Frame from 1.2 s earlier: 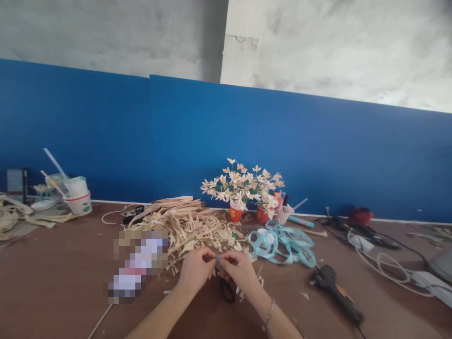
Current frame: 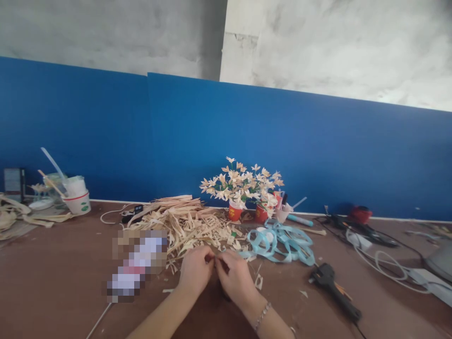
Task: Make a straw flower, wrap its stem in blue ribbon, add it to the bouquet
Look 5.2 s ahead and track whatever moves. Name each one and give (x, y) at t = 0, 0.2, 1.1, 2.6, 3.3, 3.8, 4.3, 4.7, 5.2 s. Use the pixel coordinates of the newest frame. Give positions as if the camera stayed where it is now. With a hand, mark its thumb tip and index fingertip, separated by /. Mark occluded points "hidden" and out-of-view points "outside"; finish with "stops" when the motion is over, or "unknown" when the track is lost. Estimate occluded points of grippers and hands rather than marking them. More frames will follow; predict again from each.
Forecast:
black-handled scissors: (225, 285) (225, 285) (224, 274) (224, 267) (225, 266) stops
left hand: (211, 260)/(214, 263) (213, 260)/(215, 262) (212, 247)/(209, 252) (209, 247)/(205, 247) (211, 249)/(207, 252) (212, 248)/(210, 250) (212, 250)/(206, 252) (212, 250)/(207, 252) (213, 253)/(209, 255)
right hand: (219, 260)/(214, 267) (221, 258)/(216, 264) (233, 284)/(228, 274) (222, 282)/(217, 265) (219, 275)/(216, 263) (218, 274)/(216, 265) (219, 272)/(217, 264) (217, 276)/(217, 266) (218, 276)/(218, 267)

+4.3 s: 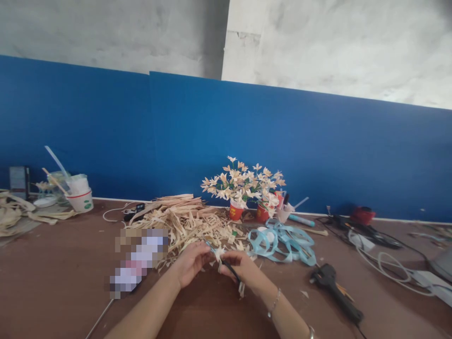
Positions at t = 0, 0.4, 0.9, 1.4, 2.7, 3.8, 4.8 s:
small straw flower: (218, 253) (218, 254) (218, 258) (218, 260) (218, 258) (212, 263) (217, 256)
black-handled scissors: (225, 263) (225, 264) (224, 262) (225, 261) (232, 255) (225, 271) (228, 270)
left hand: (212, 249)/(207, 251) (213, 249)/(208, 251) (213, 252)/(210, 254) (214, 253)/(211, 254) (212, 253)/(210, 251) (215, 246)/(204, 255) (213, 244)/(220, 257)
right hand: (219, 271)/(218, 263) (218, 275)/(217, 265) (219, 275)/(219, 266) (219, 268)/(218, 260) (226, 262)/(230, 249) (229, 270)/(227, 263) (281, 226)/(277, 227)

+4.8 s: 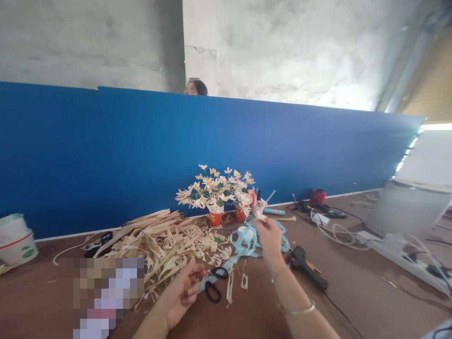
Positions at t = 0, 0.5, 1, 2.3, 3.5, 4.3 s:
small straw flower: (200, 268) (199, 266) (199, 266) (193, 262) (208, 267) (177, 247)
left hand: (195, 256)/(203, 269) (196, 258)/(203, 269) (196, 259)/(203, 269) (194, 257)/(189, 276) (207, 269)/(207, 266) (183, 251)/(184, 250)
right hand: (255, 221)/(253, 223) (262, 217)/(262, 220) (250, 238)/(251, 238) (244, 251)/(245, 257) (226, 249)/(225, 245) (238, 241)/(234, 231)

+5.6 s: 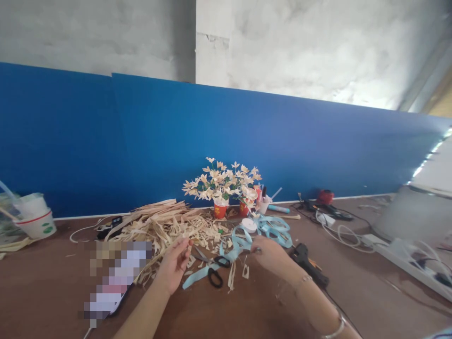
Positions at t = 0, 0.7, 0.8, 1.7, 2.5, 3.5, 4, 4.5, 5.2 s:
small straw flower: (187, 240) (195, 246) (196, 246) (202, 251) (202, 251) (201, 245) (203, 244) stops
left hand: (189, 241)/(188, 241) (197, 245)/(196, 246) (198, 245)/(197, 247) (201, 248)/(202, 250) (202, 247)/(202, 249) (203, 248)/(206, 252) (203, 248)/(207, 251) (205, 249)/(207, 254) (207, 249)/(205, 256)
right hand: (258, 251)/(253, 254) (243, 258)/(241, 258) (229, 258)/(228, 256) (203, 260)/(206, 263) (204, 260)/(205, 262) (203, 258)/(205, 264) (203, 253)/(206, 261) (199, 261)/(205, 260) (199, 260)/(204, 263)

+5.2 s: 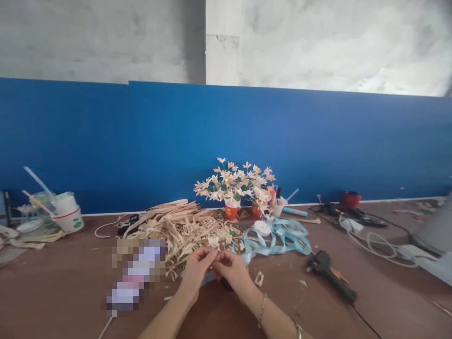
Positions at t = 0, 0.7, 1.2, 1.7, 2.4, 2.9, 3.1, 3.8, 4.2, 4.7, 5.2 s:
small straw flower: (213, 243) (217, 250) (206, 247) (213, 249) (213, 252) (215, 258) stops
black hot glue gun: (329, 272) (329, 272) (329, 272) (334, 268) (338, 264) (284, 253) (245, 258) (237, 260) stops
left hand: (218, 251)/(217, 258) (217, 251)/(219, 253) (209, 247)/(210, 248) (214, 250)/(216, 250) (217, 252)/(213, 256) (219, 254)/(216, 262) (218, 254)/(215, 260) (218, 257)/(215, 261) stops
right hand: (210, 262)/(215, 265) (220, 255)/(222, 252) (244, 241)/(246, 253) unknown

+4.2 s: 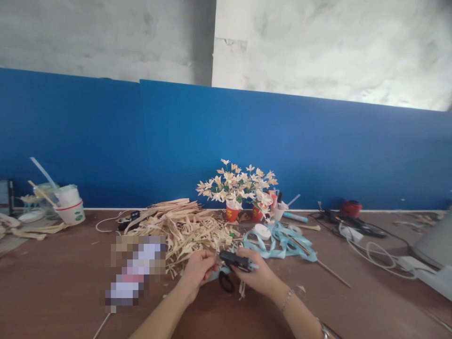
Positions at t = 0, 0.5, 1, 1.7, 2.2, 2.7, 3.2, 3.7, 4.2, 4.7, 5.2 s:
small straw flower: (217, 259) (216, 258) (217, 258) (213, 254) (215, 255) (219, 258) (220, 253) (215, 246) (206, 236) (198, 230) (198, 230)
black-handled scissors: (225, 277) (225, 277) (225, 277) (225, 277) (225, 277) (225, 277) (225, 277) (225, 277) (221, 269) (219, 255) (215, 250)
black hot glue gun: (237, 261) (238, 258) (238, 261) (273, 269) (325, 270) (332, 279) stops
left hand: (217, 258)/(215, 262) (218, 258)/(215, 262) (217, 258)/(215, 261) (218, 256)/(214, 259) (219, 256)/(214, 259) (222, 258)/(216, 262) (223, 258)/(218, 261) (216, 249)/(212, 255) (209, 243)/(205, 250) (202, 237)/(200, 243) (202, 238)/(200, 244)
right hand: (235, 264)/(240, 271) (235, 262)/(240, 269) (235, 265)/(240, 273) (274, 280)/(270, 271) (334, 284)/(334, 281) (234, 246)/(231, 240) (225, 240)/(225, 245) (228, 242)/(225, 246) (231, 275)/(227, 267) (223, 257)/(221, 250) (206, 286)/(201, 284)

